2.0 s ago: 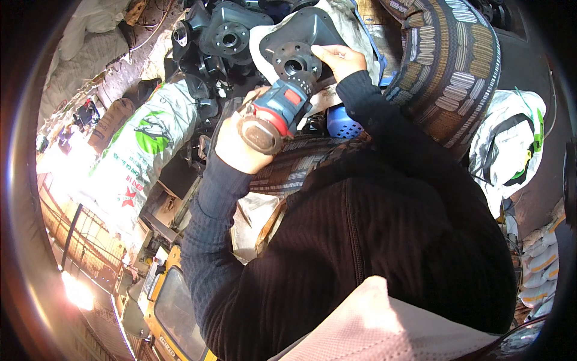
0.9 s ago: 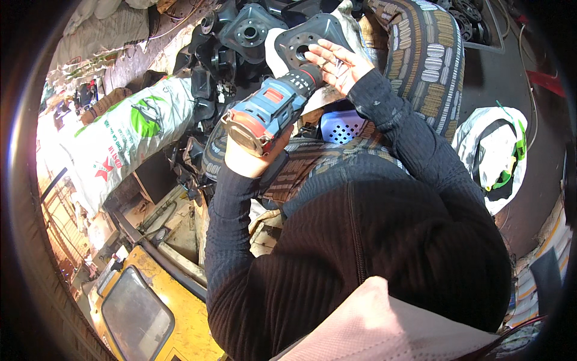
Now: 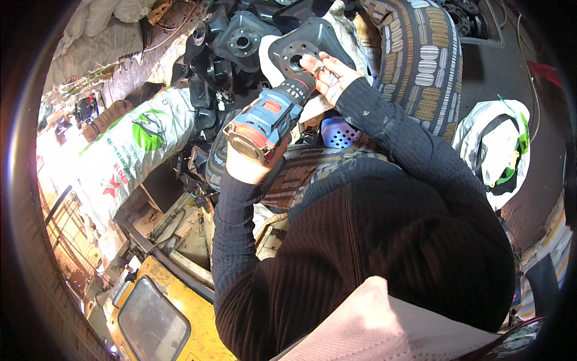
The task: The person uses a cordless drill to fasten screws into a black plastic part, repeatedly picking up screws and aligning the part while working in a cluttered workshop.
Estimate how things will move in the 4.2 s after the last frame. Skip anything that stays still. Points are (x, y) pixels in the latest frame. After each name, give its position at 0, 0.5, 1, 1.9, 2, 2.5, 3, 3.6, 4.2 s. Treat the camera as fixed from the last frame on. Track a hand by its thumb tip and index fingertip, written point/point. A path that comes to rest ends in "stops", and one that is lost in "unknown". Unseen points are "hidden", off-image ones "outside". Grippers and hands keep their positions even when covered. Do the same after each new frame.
blue and red cordless drill: (269, 119) (285, 124) (271, 116) (262, 63) (268, 60) (267, 66) (298, 187) stops
black plastic horn with flange: (307, 50) (307, 50) (307, 50) (309, 62) (309, 62) (309, 59) (296, 11) outside outside
left hand: (285, 139)/(273, 108) (291, 149)/(279, 106) (281, 132)/(273, 103) (263, 96)/(259, 67) (269, 94)/(267, 61) (273, 97)/(269, 80) (302, 209)/(286, 176) (274, 140)/(270, 139) (284, 115)/(282, 118)
right hand: (326, 61)/(321, 55) (325, 62)/(318, 59) (324, 62)/(313, 57) (317, 74)/(320, 74) (315, 76)/(319, 74) (315, 69)/(321, 67) outside outside (373, 21)/(364, 14)

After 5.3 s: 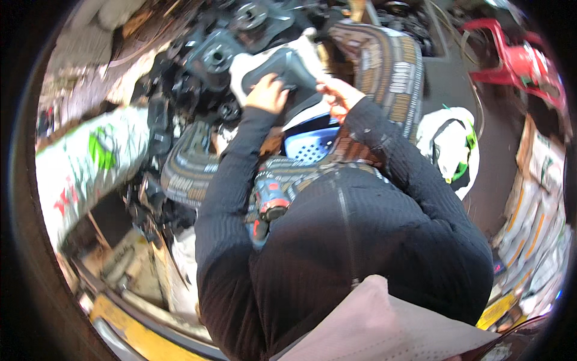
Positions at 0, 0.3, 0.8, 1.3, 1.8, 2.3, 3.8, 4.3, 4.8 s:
blue and red cordless drill: (270, 197) (270, 197) (270, 197) (270, 197) (270, 197) (270, 197) (251, 155) (270, 162) (221, 130)
black square plastic horn: (281, 77) (283, 89) (283, 89) (283, 89) (283, 89) (281, 89) (281, 78) (281, 78) (277, 86)
round black flange with holes: hidden hidden hidden (405, 14) (271, 74) (279, 84) (278, 85) stops
left hand: (284, 92)/(277, 84) (240, 99)/(239, 94) (242, 114)/(241, 110) (248, 109)/(246, 104) (260, 77)/(257, 70) (265, 91)/(256, 83) (271, 172)/(260, 147) (271, 166)/(263, 141) (240, 149)/(215, 130)
right hand: (328, 80)/(319, 81) (432, 53)/(424, 43) (406, 46)/(415, 45) (416, 29)/(416, 22) (310, 70)/(304, 54) (324, 69)/(318, 67) (293, 83)/(287, 91) (290, 88)/(281, 97) (286, 79)/(291, 85)

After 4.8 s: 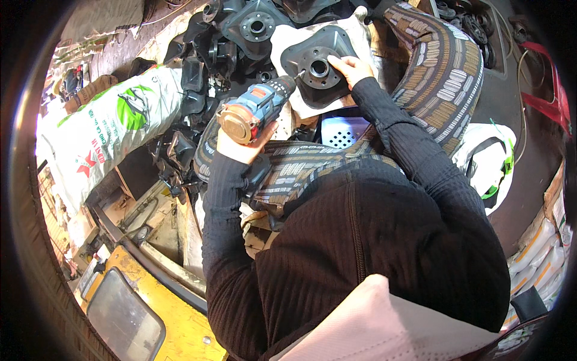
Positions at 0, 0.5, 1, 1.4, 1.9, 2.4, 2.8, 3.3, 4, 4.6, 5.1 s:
blue and red cordless drill: (254, 108) (248, 94) (246, 83) (252, 74) (260, 79) (262, 125) (295, 145) (274, 135) (269, 139) (278, 145) (269, 131)
left hand: (272, 130)/(248, 107) (264, 113)/(253, 90) (266, 107)/(256, 93) (261, 100)/(256, 74) (266, 104)/(258, 76) (286, 148)/(270, 123) (311, 170)/(302, 141) (292, 163)/(282, 138) (282, 158)/(282, 127) (287, 159)/(286, 132) (284, 148)/(280, 123)
right hand: (330, 59)/(336, 64) (326, 59)/(329, 63) (322, 64)/(325, 68) (327, 70)/(336, 72) (329, 76)/(336, 77) (361, 72)/(351, 70) (360, 76)/(344, 68) (348, 84)/(338, 82) (339, 85)/(335, 87) (337, 84)/(333, 86) (341, 76)/(334, 78)

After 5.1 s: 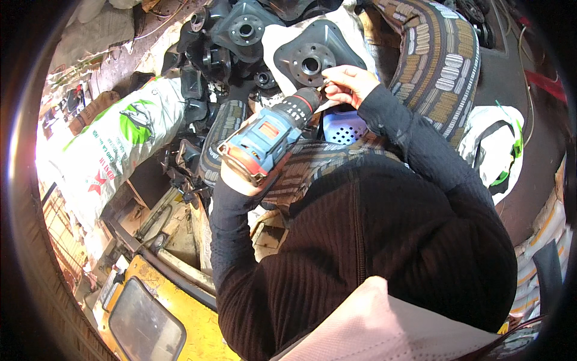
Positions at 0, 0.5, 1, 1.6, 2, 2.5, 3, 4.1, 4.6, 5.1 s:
blue and red cordless drill: (266, 137) (254, 79) (244, 53) (270, 69) (269, 59) (287, 120) (289, 126) (286, 123) (300, 137) (275, 112)
left hand: (282, 153)/(275, 129) (272, 102)/(263, 72) (261, 83)/(254, 63) (267, 98)/(261, 77) (275, 88)/(267, 60) (302, 145)/(297, 122) (304, 147)/(297, 111) (292, 144)/(294, 123) (297, 145)/(299, 121) (278, 124)/(279, 108)
right hand: (335, 72)/(328, 74) (332, 66)/(333, 65) (330, 71)/(331, 70) (327, 76)/(330, 75) (327, 69)/(328, 67) (351, 61)/(333, 54) (344, 69)/(330, 59) (344, 69)/(332, 67) (340, 72)/(325, 74) (349, 73)/(340, 67)

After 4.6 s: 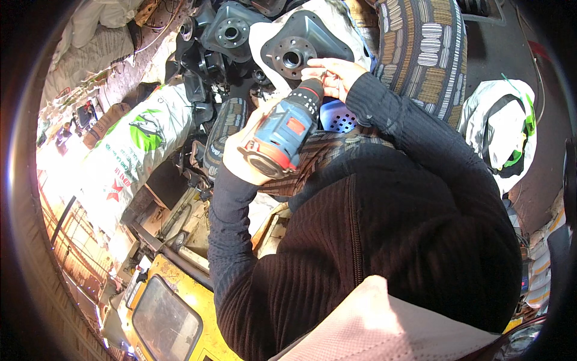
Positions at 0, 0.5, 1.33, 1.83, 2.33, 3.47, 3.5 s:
blue and red cordless drill: (286, 131) (263, 110) (272, 102) (265, 106) (249, 133) (251, 120) (253, 119)
left hand: (285, 139)/(283, 116) (268, 120)/(267, 104) (278, 108)/(276, 85) (281, 125)/(277, 108) (270, 158)/(262, 141) (266, 139)/(258, 121) (266, 138)/(258, 120)
right hand: (324, 60)/(310, 64) (336, 59)/(328, 55) (344, 47)/(339, 44) (329, 52)/(325, 49) (312, 67)/(305, 71) (320, 55)/(323, 56) (318, 56)/(322, 56)

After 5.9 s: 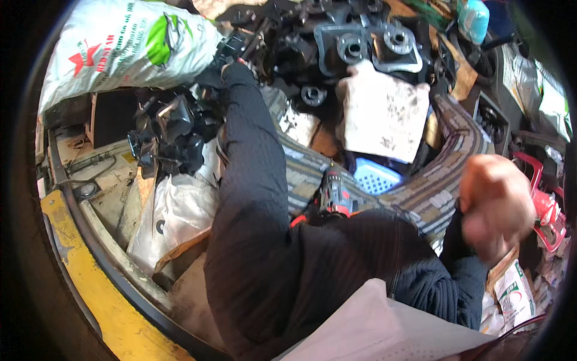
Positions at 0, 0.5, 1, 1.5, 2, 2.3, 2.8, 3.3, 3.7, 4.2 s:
black square plastic horn: hidden hidden hidden hidden (311, 149) (309, 111) (399, 114) (395, 114) (390, 111) (395, 110)
round black flange with holes: hidden hidden hidden hidden hidden hidden hidden hidden (437, 103) (395, 107)
left hand: (240, 60)/(234, 59) (320, 127)/(316, 122) (329, 165)/(328, 160) (315, 158)/(312, 154) (320, 120)/(315, 118) (298, 102)/(297, 104) (389, 101)/(378, 98) (359, 98)/(359, 92) (365, 124)/(361, 103) (361, 130)/(356, 111)
right hand: (474, 174)/(453, 162) (468, 174)/(458, 151) (472, 116)/(466, 106) (480, 117)/(471, 106) (475, 109)/(467, 100) (484, 114)/(475, 102) (475, 157)/(475, 153) (468, 126)/(470, 129) (443, 120)/(445, 114) (393, 118)/(395, 114)

